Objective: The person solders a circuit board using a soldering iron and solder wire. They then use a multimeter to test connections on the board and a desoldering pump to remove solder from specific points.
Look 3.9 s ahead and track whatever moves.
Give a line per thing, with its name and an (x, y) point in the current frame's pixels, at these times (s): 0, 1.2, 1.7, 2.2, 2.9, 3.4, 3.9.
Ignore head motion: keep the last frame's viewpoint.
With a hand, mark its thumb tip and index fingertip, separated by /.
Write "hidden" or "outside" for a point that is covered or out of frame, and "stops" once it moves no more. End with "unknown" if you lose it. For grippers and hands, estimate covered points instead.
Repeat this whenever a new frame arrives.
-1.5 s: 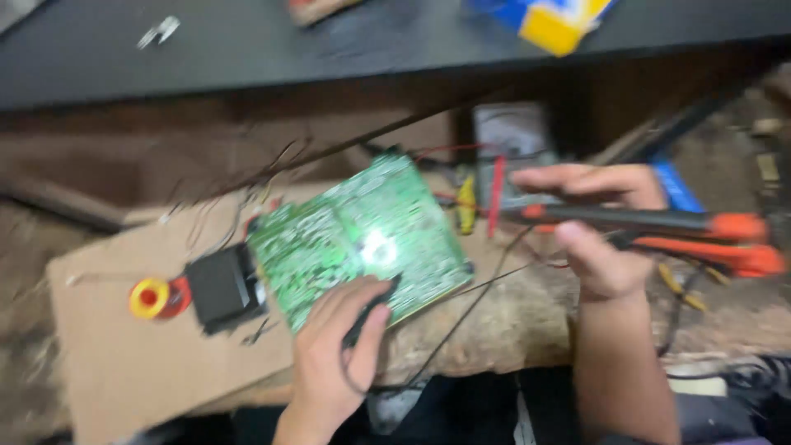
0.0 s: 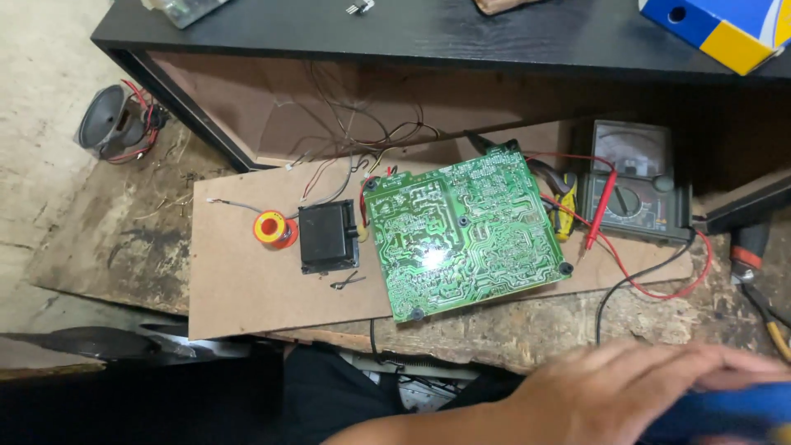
blue and yellow desoldering pump: (729, 414) (354, 407) (317, 391) (362, 167) (371, 152) (380, 152) (382, 156)
orange-handled soldering iron: hidden hidden hidden (694, 397) (591, 350) (564, 354) (562, 353)
left hand: outside/(723, 351) (383, 409)/(362, 414) (327, 394)/(362, 362) (347, 186)/(385, 140) (340, 165)/(384, 119) (351, 166)/(393, 125) (352, 168)/(396, 129)

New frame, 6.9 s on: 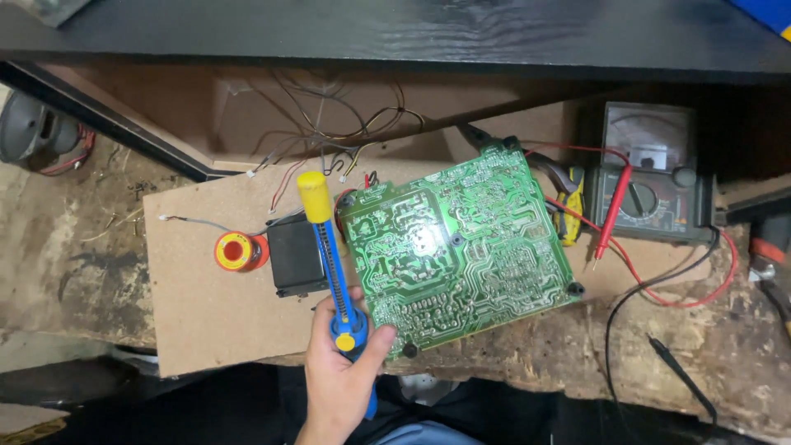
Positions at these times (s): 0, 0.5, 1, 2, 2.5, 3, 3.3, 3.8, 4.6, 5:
blue and yellow desoldering pump: (344, 319) (318, 317) (458, 323) outside outside stops
orange and black utility knife: (770, 242) (770, 242) (770, 242) (770, 242) (758, 233) (719, 270) (670, 317) (649, 309) (641, 295) (640, 292)
left hand: (387, 328)/(358, 294) (361, 332)/(333, 302) unknown

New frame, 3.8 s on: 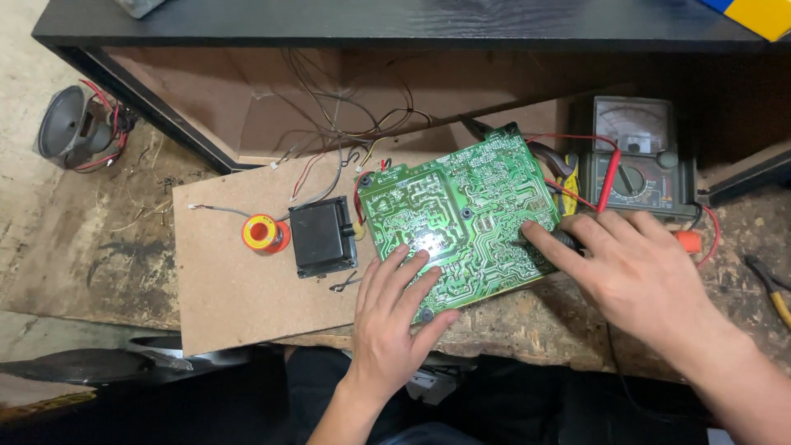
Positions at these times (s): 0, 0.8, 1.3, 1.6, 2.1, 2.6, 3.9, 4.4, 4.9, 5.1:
orange and black utility knife: (630, 240) (625, 235) (623, 229) (621, 229) (621, 226) (624, 226) outside stops
red multimeter probe: (609, 182) (609, 182) (609, 182) (609, 182) (609, 182) (609, 182) (596, 184) (658, 350) (415, 373) (446, 311)
black multimeter probe: hidden hidden hidden hidden hidden hidden (765, 345) (712, 309) (641, 259) (605, 234)
left hand: (457, 312)/(438, 272) (457, 310)/(439, 269) (457, 309)/(440, 267) (457, 310)/(440, 268) (458, 309)/(441, 267) (459, 310)/(440, 265) (615, 169)/(627, 174) (710, 363)/(648, 312) (426, 389)/(417, 318) (458, 324)/(453, 282)
right hand: (586, 243)/(533, 224) (578, 241)/(543, 228) (581, 232)/(541, 220) (579, 243)/(535, 226) (584, 237)/(539, 229) (588, 227)/(542, 221) (752, 359)/(758, 356) unknown

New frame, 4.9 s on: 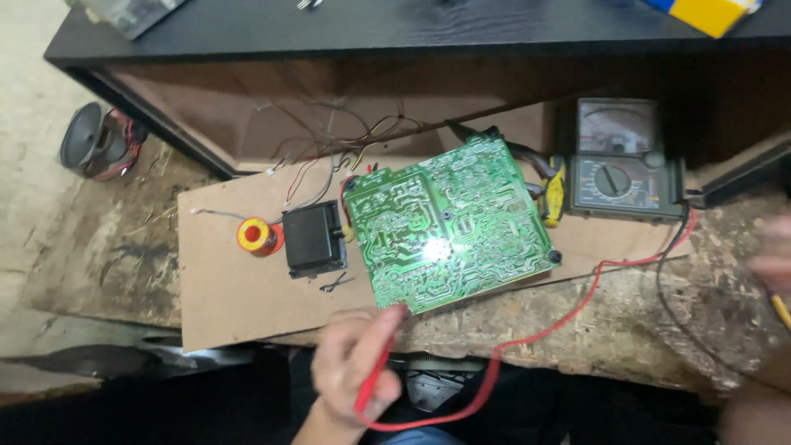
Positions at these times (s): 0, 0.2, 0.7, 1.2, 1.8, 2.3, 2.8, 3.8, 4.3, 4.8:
red multimeter probe: (377, 365) (408, 306) (438, 274) (440, 274) (442, 275) (442, 275) (443, 277) (442, 284) stops
black multimeter probe: (613, 259) (569, 232) (557, 238) (550, 241) stops
left hand: (386, 380)/(383, 314) (418, 318)/(417, 279) (463, 270)/(458, 251) (464, 270)/(460, 253) (466, 271)/(461, 255) (465, 270)/(463, 255) (466, 272)/(465, 257) (469, 278)/(467, 264) stops

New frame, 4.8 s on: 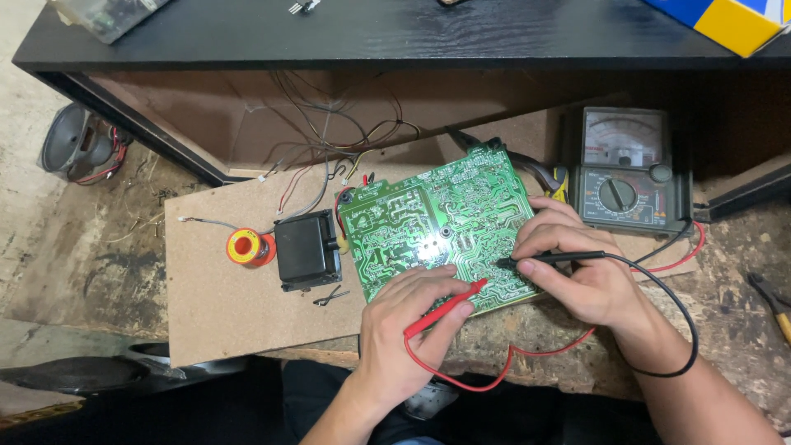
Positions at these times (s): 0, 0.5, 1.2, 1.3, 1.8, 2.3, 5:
red multimeter probe: (442, 310) (444, 310) (448, 308) (449, 308) (449, 308) (446, 309) (719, 289)
red and yellow solder wire spool: (248, 247) (248, 247) (248, 247) (248, 247) (248, 247) (248, 247) (474, 398)
left hand: (470, 303)/(468, 289) (470, 303)/(468, 289) (473, 300)/(469, 283) (473, 300)/(471, 283) (471, 301)/(469, 285) (470, 300)/(470, 286) (497, 414)/(472, 344)

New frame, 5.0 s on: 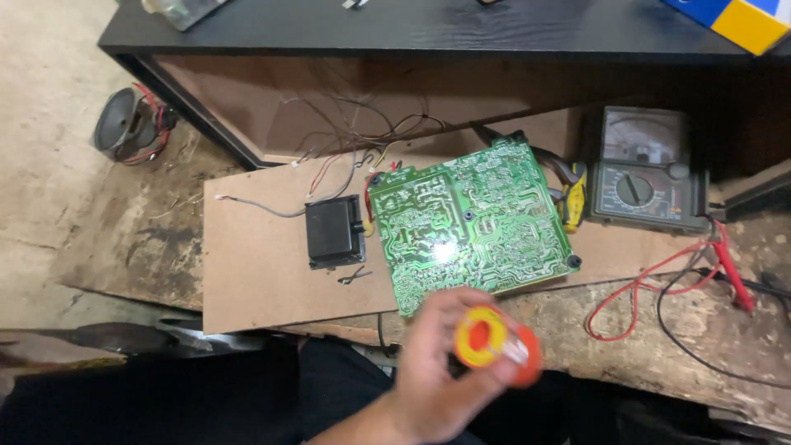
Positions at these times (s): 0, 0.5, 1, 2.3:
orange-handled soldering iron: hidden (613, 302) (700, 220) (645, 265)
red and yellow solder wire spool: (494, 344) (510, 347) (444, 261) (461, 249)
left hand: (514, 364)/(492, 306) (542, 379)/(509, 311) (460, 270)/(439, 242) (469, 262)/(453, 235)

